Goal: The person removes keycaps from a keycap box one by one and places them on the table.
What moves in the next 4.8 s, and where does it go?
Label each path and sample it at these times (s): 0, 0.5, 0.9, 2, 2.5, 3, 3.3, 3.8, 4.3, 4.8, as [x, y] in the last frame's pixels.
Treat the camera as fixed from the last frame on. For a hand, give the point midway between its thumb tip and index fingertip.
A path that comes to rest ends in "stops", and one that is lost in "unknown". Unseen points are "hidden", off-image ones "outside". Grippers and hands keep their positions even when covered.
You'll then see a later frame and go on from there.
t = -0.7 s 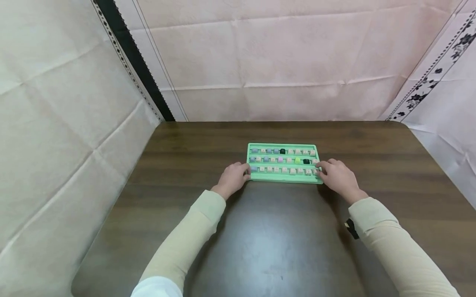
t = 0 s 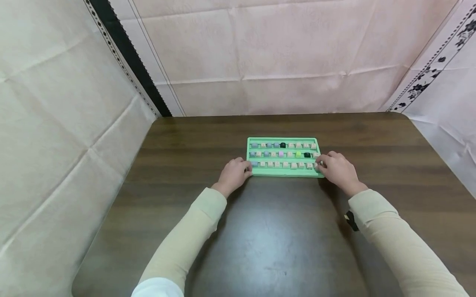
cream keycap: [317, 166] [336, 160] [344, 165] hidden hidden [345, 166] stops
cream keycap: [309, 166] [309, 166] [309, 166] [309, 166] [309, 166] [309, 166] [309, 165] [309, 165] [311, 165] [324, 160]
right hand: [316, 165] [335, 160] [342, 164] [331, 160] [312, 162] [307, 164] [307, 164] [307, 164] [310, 163] [323, 161]

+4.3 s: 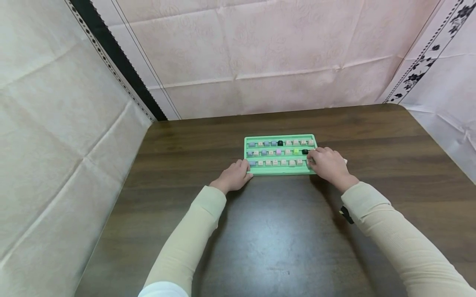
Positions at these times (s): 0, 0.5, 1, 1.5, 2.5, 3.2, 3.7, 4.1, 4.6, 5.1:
cream keycap: [309, 162] [322, 156] [338, 158] [351, 162] stops
right hand: [308, 160] [321, 157] [338, 157] [350, 161] [351, 158] [325, 152] [307, 155] [298, 159] stops

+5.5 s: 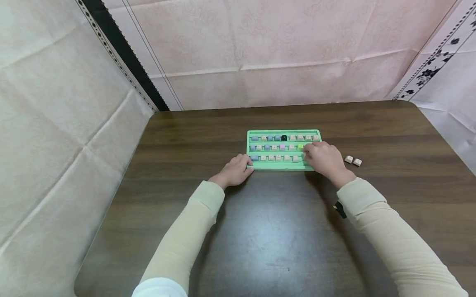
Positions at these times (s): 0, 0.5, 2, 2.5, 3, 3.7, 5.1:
cream keycap: [306, 155] [324, 152] [366, 163] hidden hidden [368, 164] [368, 164]
cream keycap: [295, 158] [295, 158] [295, 158] [295, 158] [295, 158] [295, 158] [310, 152]
right hand: [305, 153] [323, 151] [362, 161] [356, 155] [332, 152] [301, 155] [310, 151]

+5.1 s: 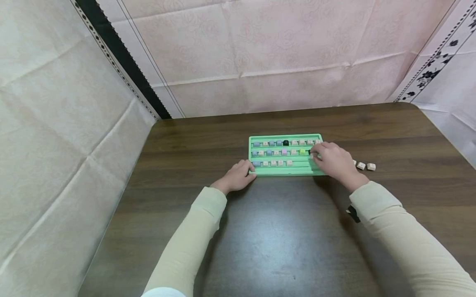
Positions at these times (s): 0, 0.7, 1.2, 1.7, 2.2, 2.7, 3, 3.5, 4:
cream keycap: [312, 156] [340, 158] [343, 161] stops
right hand: [312, 155] [339, 157] [343, 158] [340, 156] [331, 155] [309, 156] [298, 158] [287, 162] [286, 162]

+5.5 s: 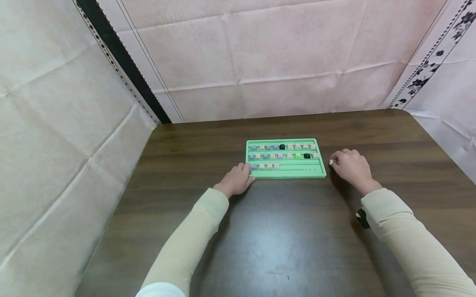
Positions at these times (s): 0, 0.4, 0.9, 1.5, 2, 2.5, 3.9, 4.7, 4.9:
cream keycap: [277, 166] [277, 166] [277, 166] [277, 166] [277, 166] [275, 167] [312, 156] [336, 156] [336, 157]
right hand: [331, 161] [331, 162] [327, 160] [302, 159] [280, 164] [273, 166] [310, 155] [334, 155] [334, 156]

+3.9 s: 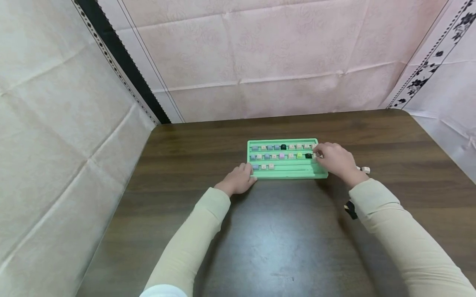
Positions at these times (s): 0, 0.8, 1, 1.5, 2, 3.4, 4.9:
cream keycap: [315, 156] [338, 156] [338, 157] [338, 158] hidden [338, 157] hidden
cream keycap: [271, 167] [271, 167] [271, 167] [271, 167] [271, 167] [269, 166] [320, 148]
right hand: [313, 155] [337, 155] [336, 156] [336, 155] [321, 152] [268, 165] [318, 149]

